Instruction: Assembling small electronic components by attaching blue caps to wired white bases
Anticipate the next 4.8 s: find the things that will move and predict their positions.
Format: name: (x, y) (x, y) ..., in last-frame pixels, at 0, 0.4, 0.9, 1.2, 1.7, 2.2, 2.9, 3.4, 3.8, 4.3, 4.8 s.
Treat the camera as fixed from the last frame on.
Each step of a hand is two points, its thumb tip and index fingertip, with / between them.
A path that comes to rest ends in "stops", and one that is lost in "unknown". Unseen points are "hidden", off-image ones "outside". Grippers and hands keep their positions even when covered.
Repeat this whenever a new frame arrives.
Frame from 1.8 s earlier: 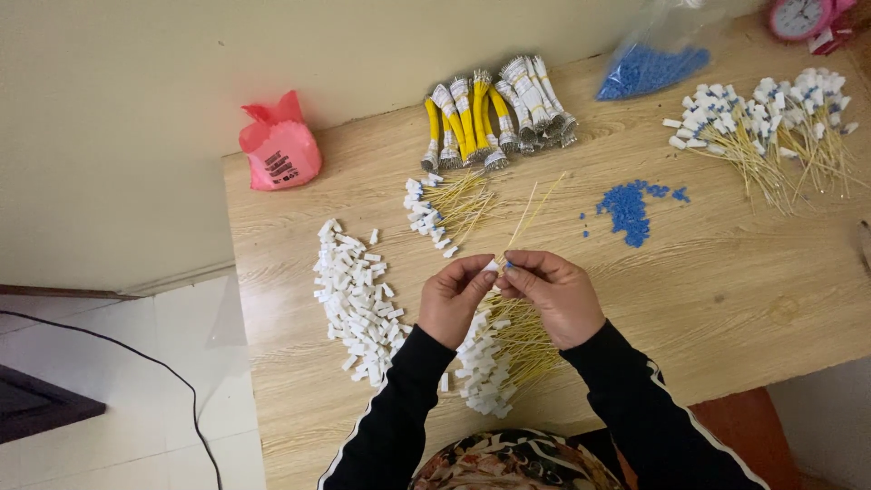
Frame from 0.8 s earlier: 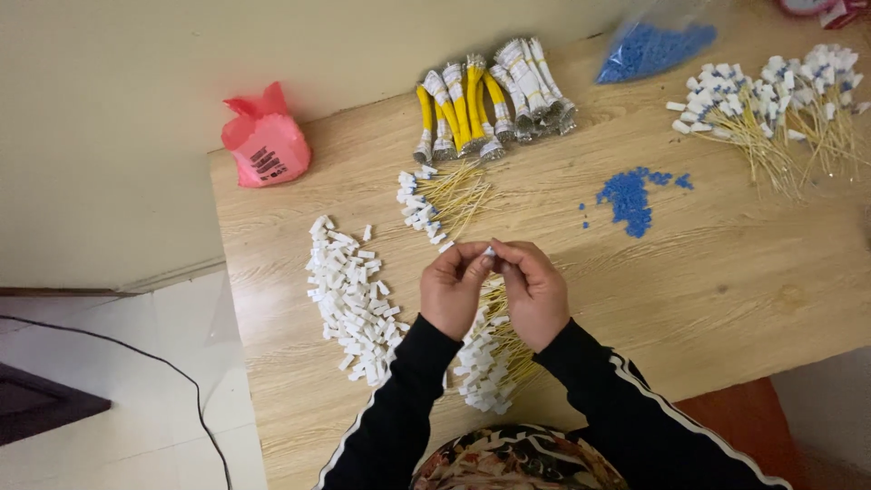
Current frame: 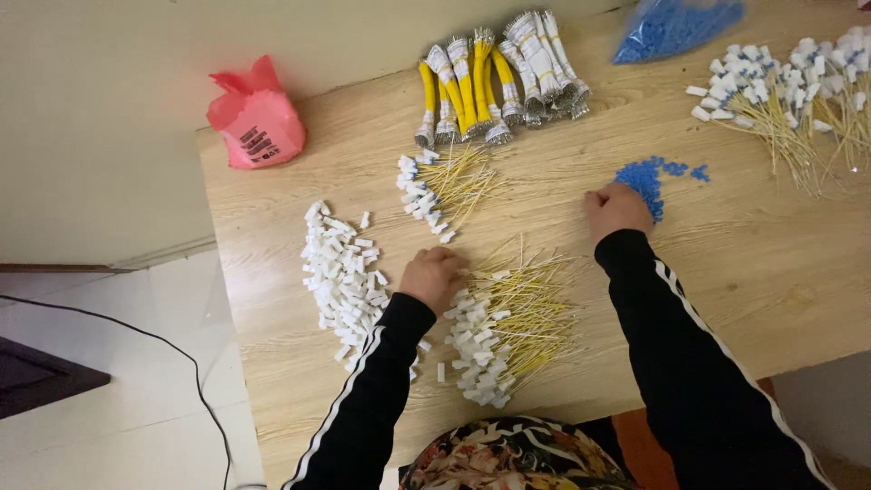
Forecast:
white connector with yellow wires: hidden (445, 274) (440, 279) (452, 259) (492, 275) (486, 260) hidden hidden hidden hidden hidden
small blue cap: hidden hidden hidden (514, 268) (497, 273) (487, 257) hidden hidden hidden hidden hidden
white connector with yellow wires: hidden hidden hidden hidden hidden hidden (460, 272) (456, 266) (462, 245) (506, 262) (505, 266)
small blue cap: hidden hidden hidden hidden hidden hidden hidden hidden (547, 265) (528, 260) (515, 264)
left hand: (466, 282)/(466, 264) (443, 272)/(448, 258) (444, 286)/(442, 276) (457, 273)/(453, 248) (499, 283)/(495, 265) (488, 263)/(490, 253) (465, 261)/(461, 245) (455, 271)/(455, 260) (450, 245)/(465, 233) (495, 267)/(507, 254) (496, 270)/(504, 256)
right hand: (589, 197)/(599, 202) (582, 241)/(592, 223) (555, 268)/(556, 256) (522, 272)/(519, 263) (505, 271)/(502, 264) (505, 272)/(490, 252) (589, 218)/(596, 221) (564, 249)/(560, 239) (554, 274)/(550, 262) (528, 266)/(529, 252) (516, 267)/(515, 254)

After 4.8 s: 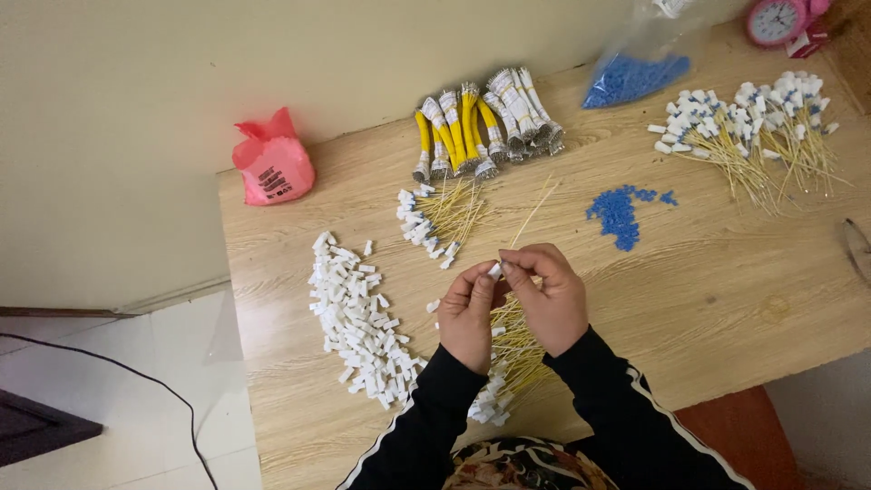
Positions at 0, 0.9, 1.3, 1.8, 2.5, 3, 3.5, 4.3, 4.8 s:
white connector with yellow wires: (495, 271) (450, 247) (447, 261) (447, 261) hidden hidden hidden hidden hidden
white connector with yellow wires: hidden hidden hidden (434, 302) (465, 269) (481, 268) (495, 271) (495, 272) (502, 268)
left hand: (487, 275)/(495, 264) (443, 227)/(441, 225) (444, 278)/(437, 267) (433, 308)/(432, 300) (464, 263)/(471, 247) (486, 277)/(479, 260) (494, 283)/(489, 266) stops
right hand: (504, 266)/(502, 255) (566, 228)/(578, 218) (587, 213)/(598, 217) (583, 247)/(579, 251) (509, 273)/(508, 267) (506, 268)/(504, 254) (502, 273)/(503, 258) (505, 268)/(502, 261) (516, 265)/(511, 259)

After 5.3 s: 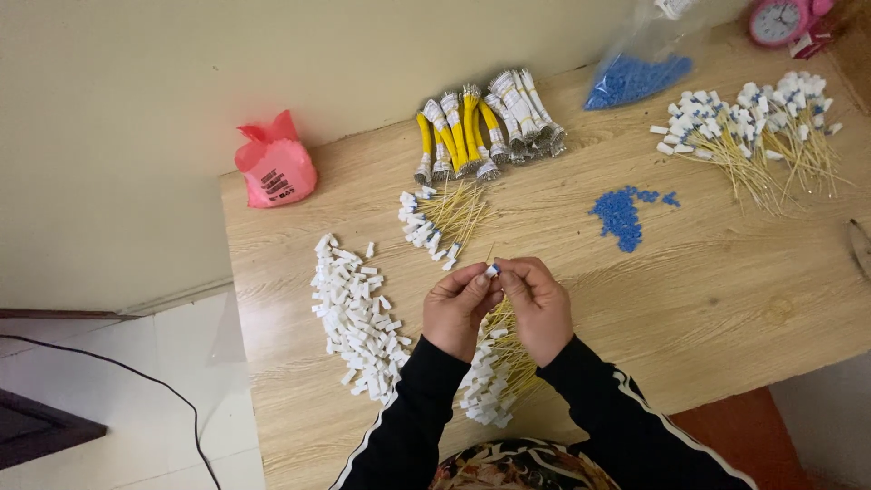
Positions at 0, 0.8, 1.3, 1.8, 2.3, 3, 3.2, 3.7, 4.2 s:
white connector with yellow wires: (491, 271) (438, 254) hidden hidden hidden hidden hidden hidden hidden
white connector with yellow wires: hidden hidden (459, 307) (461, 292) (481, 271) (487, 273) stops
small blue cap: hidden hidden hidden hidden (530, 270) (514, 270) (512, 271) (493, 267) (489, 263)
left hand: (485, 278)/(483, 267) (435, 266)/(429, 251) (459, 311)/(454, 300) (462, 291)/(455, 277) (481, 280)/(477, 262) (485, 282)/(482, 267) stops
right hand: (505, 272)/(495, 265) (591, 217)/(597, 208) (601, 212)/(606, 209) (577, 250)/(583, 240) (531, 273)/(534, 265) (512, 278)/(513, 259) (516, 278)/(515, 266) (499, 269)/(498, 247) (498, 263)/(495, 258)

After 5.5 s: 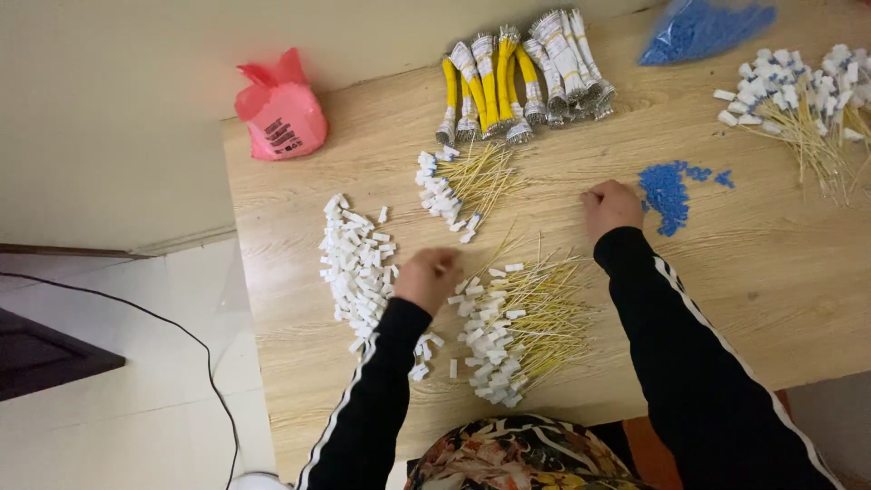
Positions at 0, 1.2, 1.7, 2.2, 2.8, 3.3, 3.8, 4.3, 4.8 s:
white connector with yellow wires: (472, 283) (489, 264) (516, 263) (509, 252) (458, 202) hidden hidden hidden hidden
small blue cap: hidden (529, 265) (525, 257) (512, 248) hidden hidden hidden hidden hidden
white connector with yellow wires: hidden hidden hidden hidden hidden (503, 276) (490, 275) (485, 271) (495, 259)
small blue cap: hidden hidden hidden hidden hidden hidden hidden (570, 257) (527, 269)
left hand: (464, 273)/(461, 258) (498, 276)/(489, 250) (521, 274)/(512, 252) (504, 259)/(501, 243) (457, 208)/(456, 194) (476, 287)/(472, 269) (489, 280)/(476, 275) (482, 271)/(476, 262) (504, 269)/(498, 249)
right hand: (584, 197)/(588, 197) (527, 272)/(529, 260) (531, 261)/(531, 252) (524, 257)/(519, 247) (598, 217)/(607, 202) (626, 194)/(631, 190) (594, 233)/(603, 232) (578, 260)/(568, 253) (534, 273)/(528, 264)

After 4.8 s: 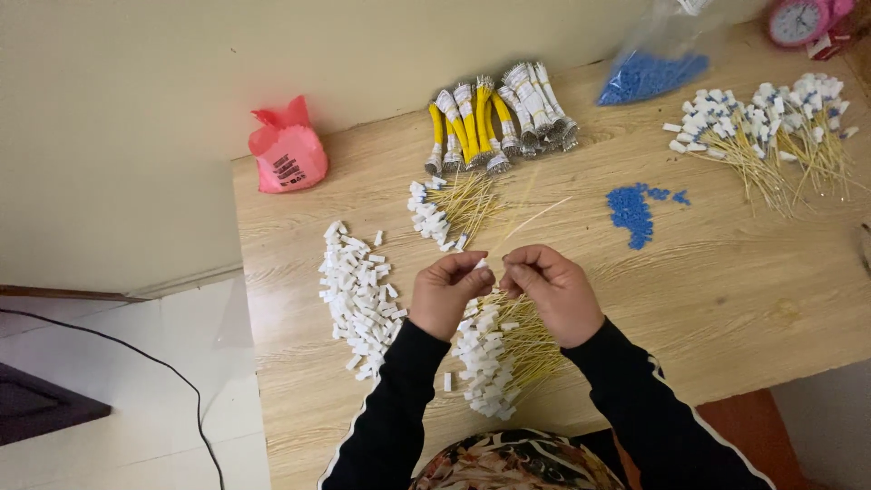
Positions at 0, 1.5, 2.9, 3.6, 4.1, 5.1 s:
white connector with yellow wires: (480, 265) (450, 226) hidden hidden hidden hidden
white connector with yellow wires: hidden hidden (506, 284) (513, 288) (503, 271) (494, 254)
small blue cap: hidden hidden hidden hidden (539, 257) (498, 248)
left hand: (488, 272)/(482, 256) (451, 234)/(444, 223) (461, 289)/(463, 279) (513, 292)/(509, 286) (511, 280)/(505, 264) (494, 263)/(490, 251)
right hand: (512, 268)/(507, 261) (614, 243)/(625, 222) (554, 207)/(562, 207) (570, 255)/(575, 242) (541, 260)/(541, 252) (510, 261)/(501, 243)

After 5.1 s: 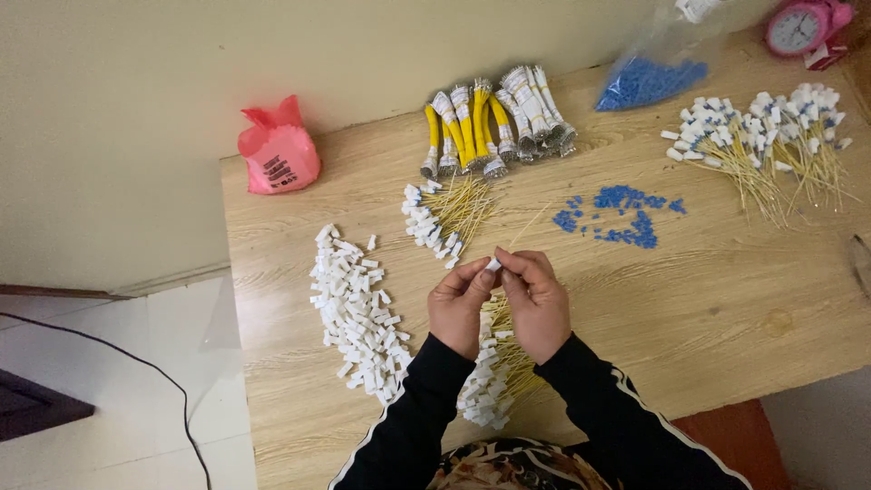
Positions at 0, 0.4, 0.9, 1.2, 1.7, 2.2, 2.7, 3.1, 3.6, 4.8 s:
white connector with yellow wires: (493, 264) (470, 243) hidden hidden hidden hidden hidden hidden hidden hidden
small blue cap: (497, 259) (474, 242) hidden hidden hidden hidden hidden hidden hidden hidden
white connector with yellow wires: hidden hidden hidden (486, 299) (447, 312) (438, 297) (475, 271) (482, 276) (493, 282) (486, 261)
small blue cap: hidden hidden hidden hidden hidden (518, 290) (505, 282) (505, 278) (503, 279) (491, 258)
left hand: (492, 272)/(488, 260) (470, 247)/(465, 240) (475, 286)/(475, 271) (485, 301)/(487, 293) (450, 322)/(452, 303) (449, 304)/(446, 284) (477, 272)/(479, 261) (482, 280)/(480, 261) (504, 295)/(493, 273) (491, 269)/(484, 257)
right hand: (509, 272)/(500, 253) (498, 261)/(501, 233) (594, 216)/(598, 212) (599, 210)/(604, 213) (563, 286)/(563, 274) (517, 296)/(513, 284) (507, 289)/(505, 278) (504, 285)/(501, 276) (510, 283)/(509, 276) (512, 260)/(506, 258)

